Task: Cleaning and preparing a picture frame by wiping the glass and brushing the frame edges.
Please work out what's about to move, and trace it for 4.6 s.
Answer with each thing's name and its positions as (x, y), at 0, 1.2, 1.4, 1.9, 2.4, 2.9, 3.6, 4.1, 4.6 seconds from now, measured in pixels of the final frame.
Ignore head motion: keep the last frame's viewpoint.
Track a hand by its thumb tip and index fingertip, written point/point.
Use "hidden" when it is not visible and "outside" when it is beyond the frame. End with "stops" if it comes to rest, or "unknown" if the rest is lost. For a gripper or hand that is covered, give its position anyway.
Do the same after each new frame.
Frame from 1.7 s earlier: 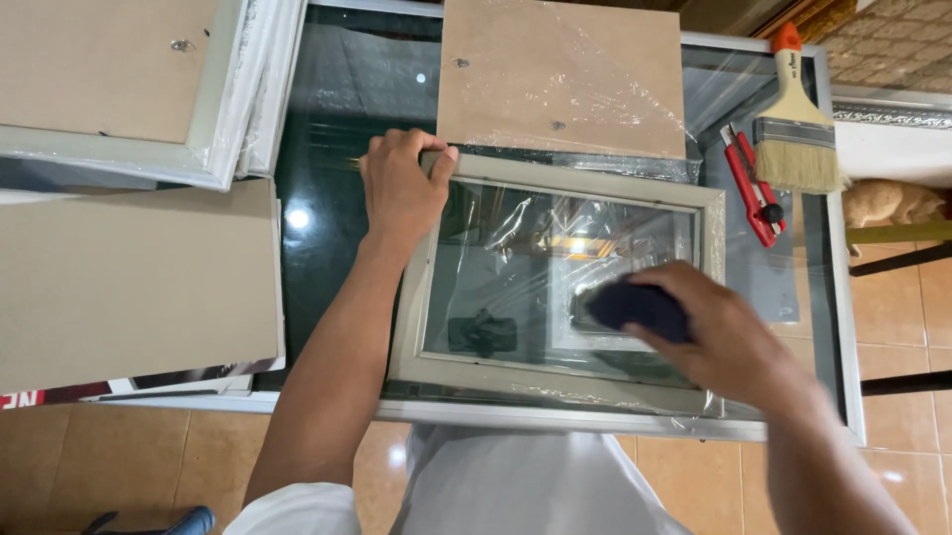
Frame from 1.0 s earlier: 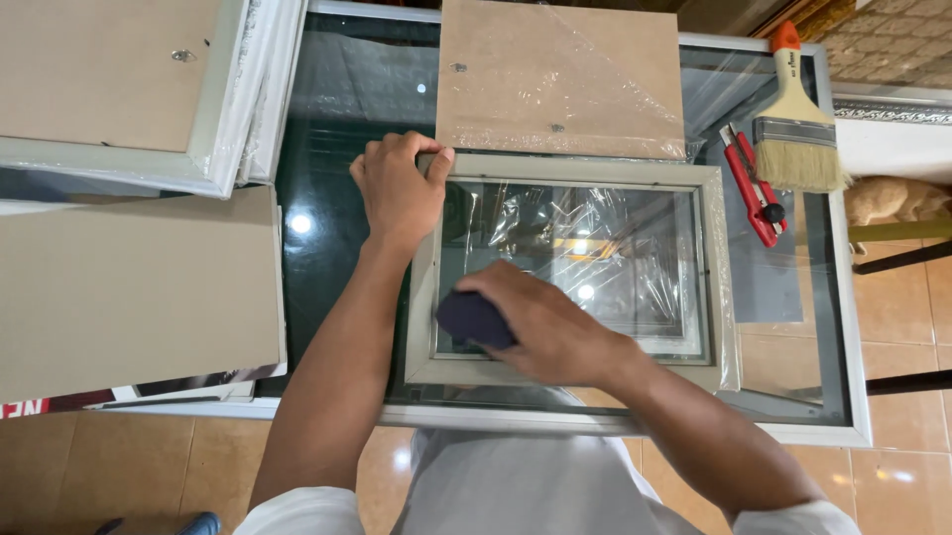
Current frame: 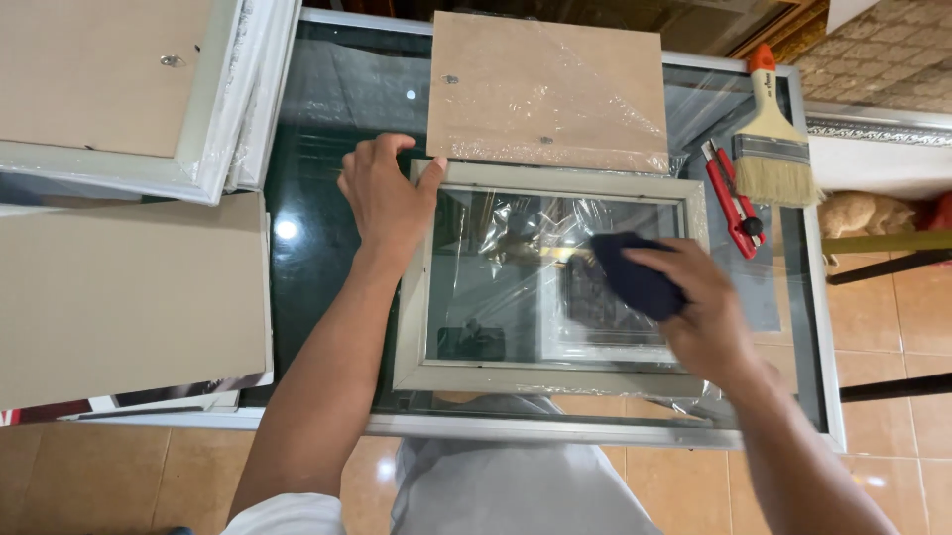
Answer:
dark navy wiping cloth: (637, 275) (547, 239) (455, 224) (669, 234) (444, 192) (457, 314) (666, 240) (507, 226) (575, 224)
right hand: (656, 303)/(625, 256) (532, 283)/(523, 236) (454, 257)/(449, 188) (658, 253)/(675, 207) (456, 221)/(442, 177) (468, 331)/(433, 300) (664, 264)/(682, 225) (508, 256)/(519, 214) (567, 249)/(580, 209)

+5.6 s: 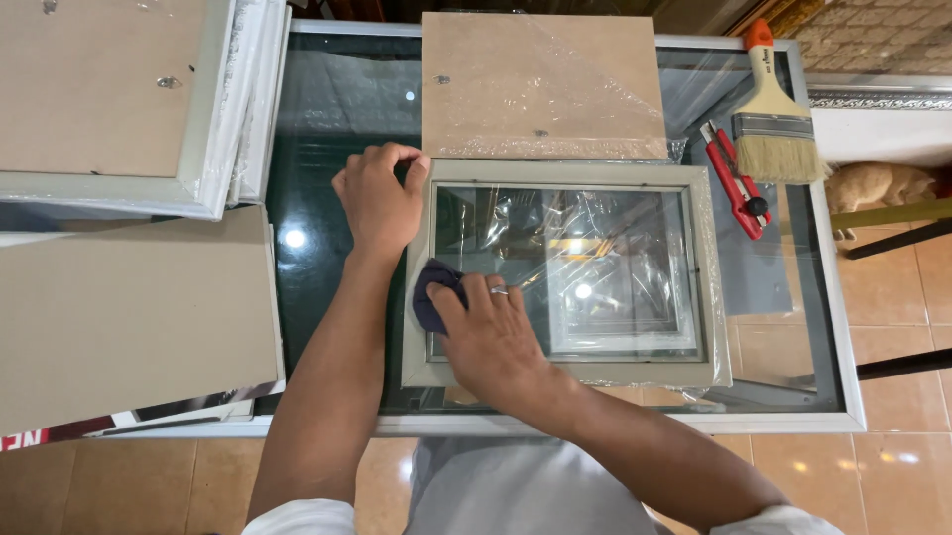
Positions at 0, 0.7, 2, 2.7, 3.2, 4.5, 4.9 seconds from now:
dark navy wiping cloth: (437, 296) (698, 229) (687, 348) (681, 293) (631, 194) (526, 206) (524, 225)
left hand: (425, 163)/(419, 161) (581, 155)/(566, 150) (650, 170)/(617, 161) (647, 167)/(615, 161) (599, 159)/(584, 153) (511, 168)/(469, 156) (508, 171)/(466, 152)
right hand: (446, 338)/(435, 284) (697, 252)/(703, 201) (689, 361)/(668, 331) (704, 316)/(703, 307) (642, 226)/(622, 186) (542, 247)/(520, 207) (550, 262)/(520, 231)

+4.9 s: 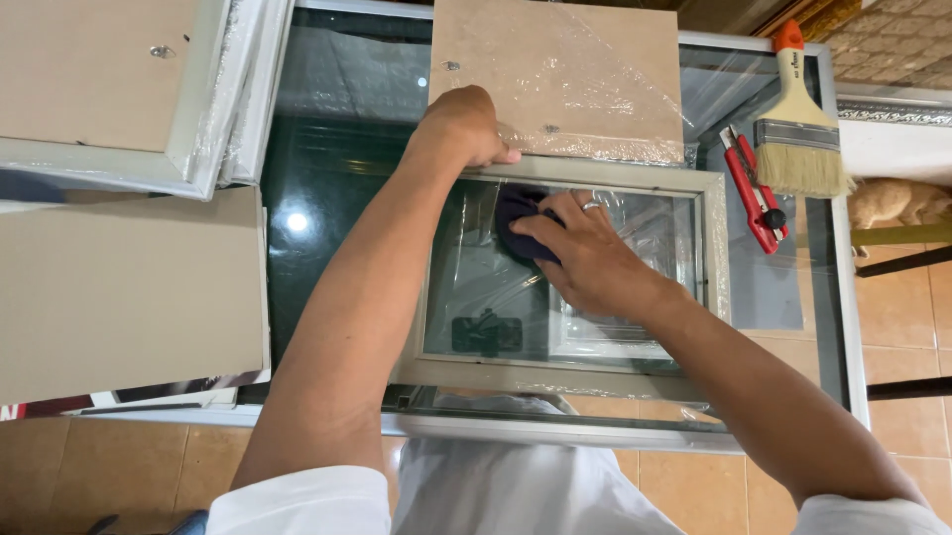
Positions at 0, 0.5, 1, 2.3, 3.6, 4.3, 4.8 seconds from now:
dark navy wiping cloth: (522, 221) (545, 244) (490, 304) (724, 304) (502, 410) (544, 432) (485, 307)
left hand: (511, 163)/(469, 141) (507, 160)/(475, 134) (509, 156)/(472, 134) (403, 250)/(390, 203) (497, 428)/(491, 356) (542, 476)/(557, 395) (491, 325)/(483, 293)
right hand: (547, 262)/(518, 227) (560, 269)/(549, 226) (515, 335)/(485, 297) (697, 304)/(721, 258) (553, 447)/(504, 355) (530, 431)/(548, 379) (556, 150)/(546, 137)

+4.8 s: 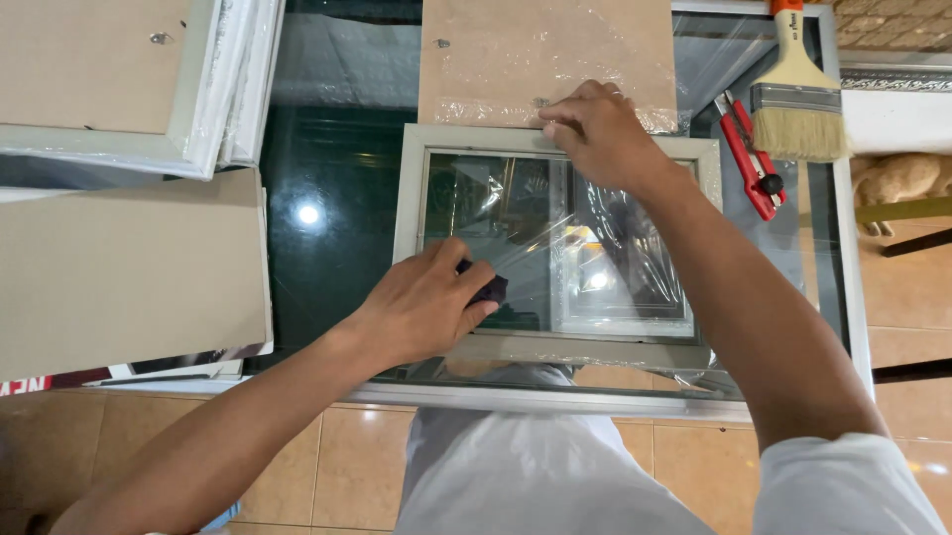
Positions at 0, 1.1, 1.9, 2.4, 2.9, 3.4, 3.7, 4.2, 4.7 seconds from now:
dark navy wiping cloth: (483, 285) (581, 286) (632, 289) (676, 154) (695, 244) (680, 245) (667, 242) (629, 170) (454, 138)
cream picture frame with glass: (556, 244) (555, 243) (563, 243) (562, 238) (560, 248) (563, 264) (560, 254) (564, 248) (563, 245)
left hand: (489, 302)/(482, 273) (584, 308)/(579, 283) (637, 310)/(632, 280) (681, 173)/(674, 143) (694, 263)/(699, 233) (679, 270)/(682, 239) (667, 267)/(668, 237) (635, 193)/(631, 163) (468, 147)/(438, 132)
right hand: (550, 132)/(541, 120) (592, 135)/(582, 135) (650, 117)/(633, 137) (704, 79)/(652, 94) (724, 75)/(653, 84) (675, 95)/(637, 107) (670, 96)/(643, 115) (668, 113)/(659, 128) (677, 116)/(664, 109)

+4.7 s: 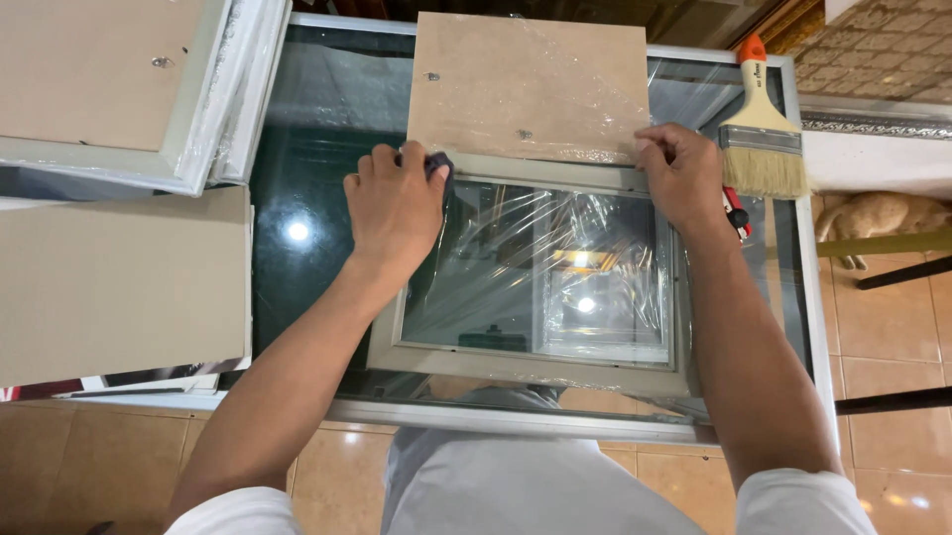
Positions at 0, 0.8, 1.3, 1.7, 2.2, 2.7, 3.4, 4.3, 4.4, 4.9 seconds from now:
dark navy wiping cloth: (431, 165) (633, 204) (487, 205) (428, 196) (656, 250) (431, 225) (647, 277) (507, 277) (588, 285) (506, 323)
left hand: (444, 175)/(416, 160) (398, 143)/(386, 136) (408, 157)/(405, 159) stops
right hand: (646, 147)/(634, 140) (612, 214)/(643, 166) (480, 226)/(503, 199) (432, 218)/(446, 196) (650, 261)/(677, 235) (437, 253)/(443, 217) (644, 290)/(668, 250) (516, 304)/(503, 264) (594, 313)/(581, 271) (513, 342)/(491, 321)

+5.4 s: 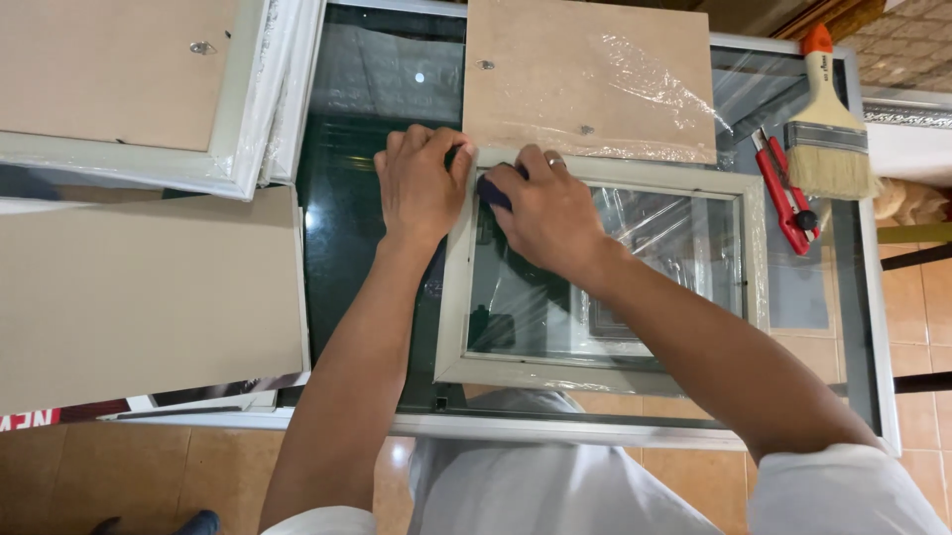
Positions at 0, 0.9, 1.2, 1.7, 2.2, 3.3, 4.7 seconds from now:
dark navy wiping cloth: (495, 189) (735, 218) (729, 257) (699, 355) (490, 295) (513, 259) (489, 336)
right hand: (499, 202)/(495, 176) (738, 231)/(742, 208) (740, 271)/(732, 251) (713, 372)/(690, 348) (486, 320)/(491, 300) (517, 280)/(506, 250) (510, 361)/(489, 339)

